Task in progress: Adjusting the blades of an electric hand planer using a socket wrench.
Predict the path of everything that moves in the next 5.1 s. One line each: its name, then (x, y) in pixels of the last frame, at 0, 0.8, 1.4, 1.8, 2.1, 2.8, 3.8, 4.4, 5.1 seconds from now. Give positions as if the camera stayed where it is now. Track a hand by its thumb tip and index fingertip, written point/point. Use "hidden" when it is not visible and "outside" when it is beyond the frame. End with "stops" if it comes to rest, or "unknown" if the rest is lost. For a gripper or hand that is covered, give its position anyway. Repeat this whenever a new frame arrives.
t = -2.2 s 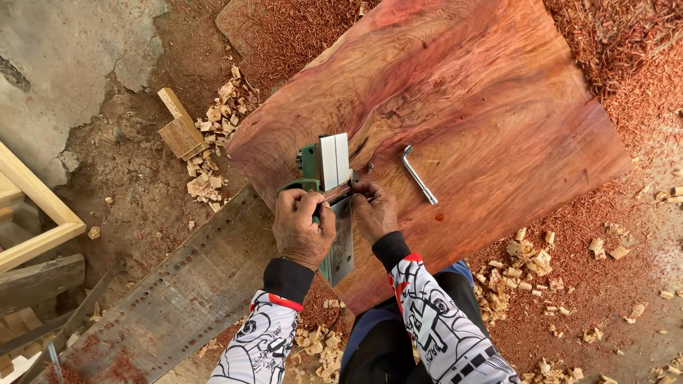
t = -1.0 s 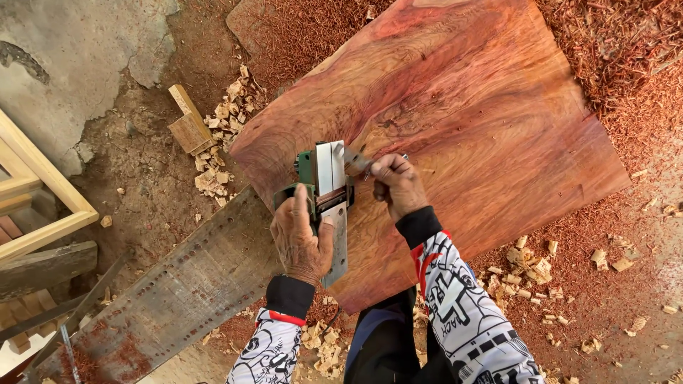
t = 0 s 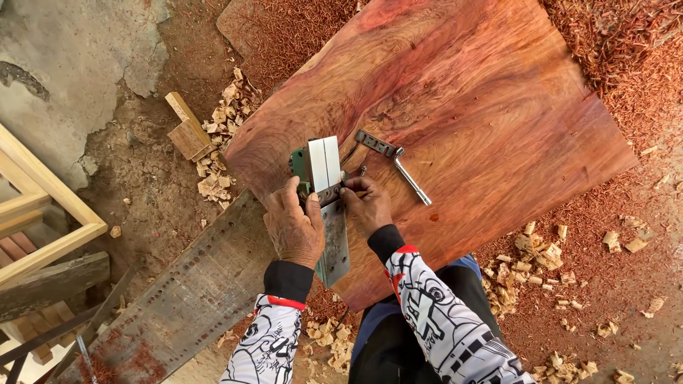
green electric hand planer: (327, 207) (323, 207) (323, 207) (322, 205) (323, 204) (320, 204) (321, 200) (320, 199) (320, 193)
right hand: (343, 190)/(345, 189) (340, 187)/(346, 194) (339, 187)/(344, 192) (339, 186)/(345, 197) (342, 185)/(351, 195) (320, 197)/(326, 195) (329, 183)/(338, 195) (325, 186)/(330, 199) (346, 239)/(353, 238)

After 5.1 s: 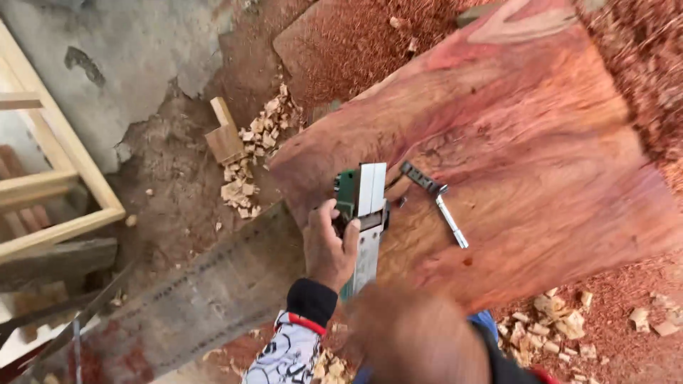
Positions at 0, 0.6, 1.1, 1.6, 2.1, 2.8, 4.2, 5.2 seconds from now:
L-shaped chrome socket wrench: (449, 219) (449, 219) (442, 206) (441, 219) (388, 232) (371, 236) (417, 211) (390, 239)
right hand: (393, 281)/(395, 280) (379, 222)/(384, 228) (421, 217)/(438, 207) (438, 232)/(443, 229) (392, 233)/(381, 225) (383, 220)/(372, 241) (420, 214)/(422, 233) (393, 235)/(390, 225)

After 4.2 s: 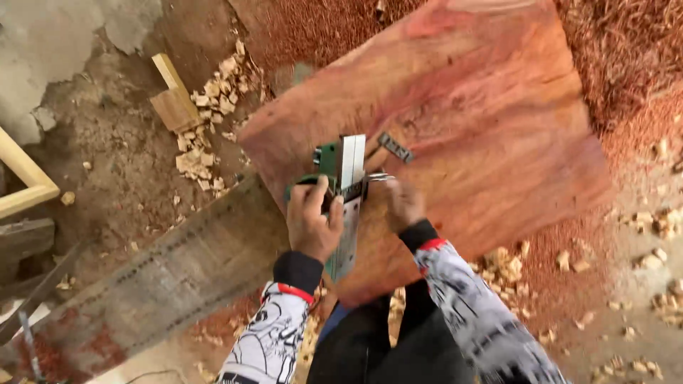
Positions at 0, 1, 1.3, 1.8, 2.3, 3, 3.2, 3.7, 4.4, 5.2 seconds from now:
L-shaped chrome socket wrench: (386, 180) (365, 209) (366, 211) (365, 221) (366, 227) (383, 214) (380, 201) (376, 218) (379, 209) (379, 214)
right hand: (391, 184)/(391, 202) (368, 205)/(363, 195) (367, 204)/(365, 194) (366, 202)/(362, 196) (363, 200)/(362, 199) (378, 195)/(376, 197) (381, 190)/(375, 193) (380, 191)/(375, 192) (382, 187)/(381, 188) (381, 188)/(371, 179)

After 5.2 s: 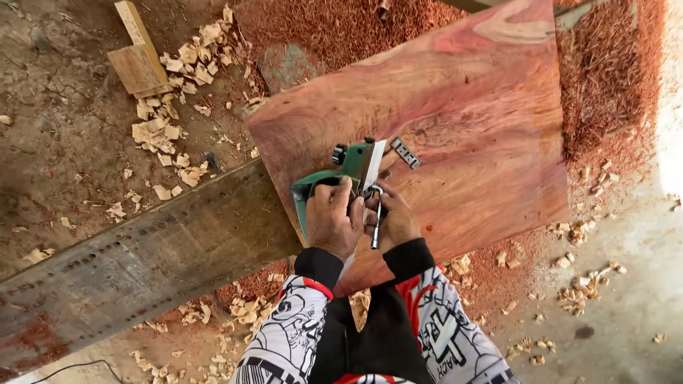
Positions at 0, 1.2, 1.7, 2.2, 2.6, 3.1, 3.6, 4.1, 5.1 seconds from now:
L-shaped chrome socket wrench: (378, 218) (371, 210) (379, 210) (392, 204) (376, 225) (382, 220) (383, 214) (378, 219) (378, 221)
right hand: (386, 194)/(376, 183) (383, 198)/(374, 217) (381, 208)/(373, 202) (397, 205)/(387, 199) (378, 211)/(377, 188) (383, 205)/(382, 189) (384, 196)/(375, 201) (377, 199)/(370, 190) (382, 214)/(374, 194)

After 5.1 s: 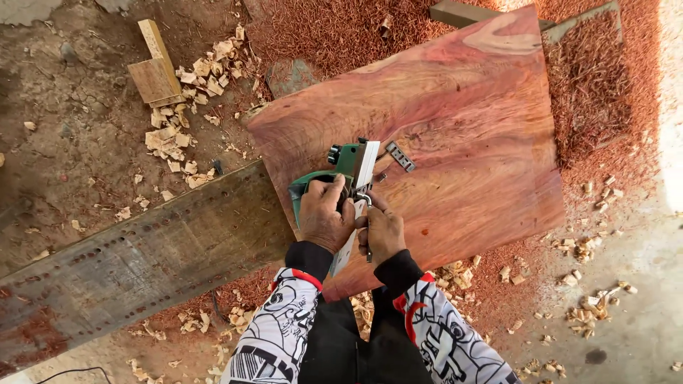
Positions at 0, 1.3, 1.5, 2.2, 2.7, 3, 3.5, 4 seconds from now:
L-shaped chrome socket wrench: (368, 218) (371, 208) (374, 205) (370, 195) (371, 232) (370, 217) (370, 206) (367, 209)
left hand: (348, 201)/(341, 175) (358, 205)/(354, 185) (358, 205)/(355, 186) (357, 209)/(354, 189) stops

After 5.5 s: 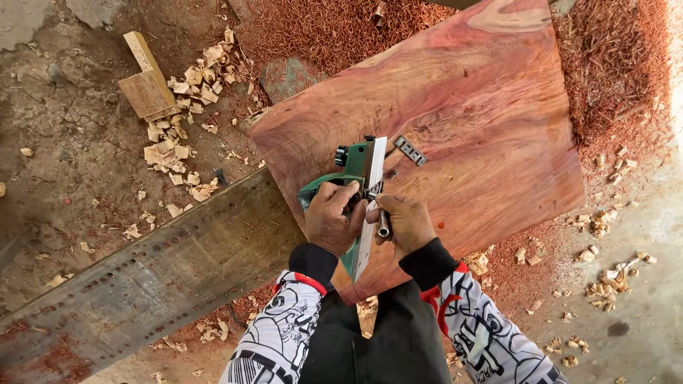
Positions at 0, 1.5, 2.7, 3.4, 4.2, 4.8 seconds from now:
green electric hand planer: (357, 199) (372, 204) (356, 203) (352, 203) (357, 202) (363, 204)
L-shaped chrome socket wrench: (382, 218) (438, 178) stops
left hand: (364, 202)/(355, 183) (367, 207)/(366, 189) (351, 197)/(351, 195) (350, 193)/(348, 187) (355, 200)/(354, 197) (357, 199)/(355, 200)
right hand: (382, 195)/(375, 204) (401, 176)/(404, 171) (358, 182)/(361, 186) (353, 181)/(355, 187) (361, 181)/(360, 190) (365, 188)/(366, 189)

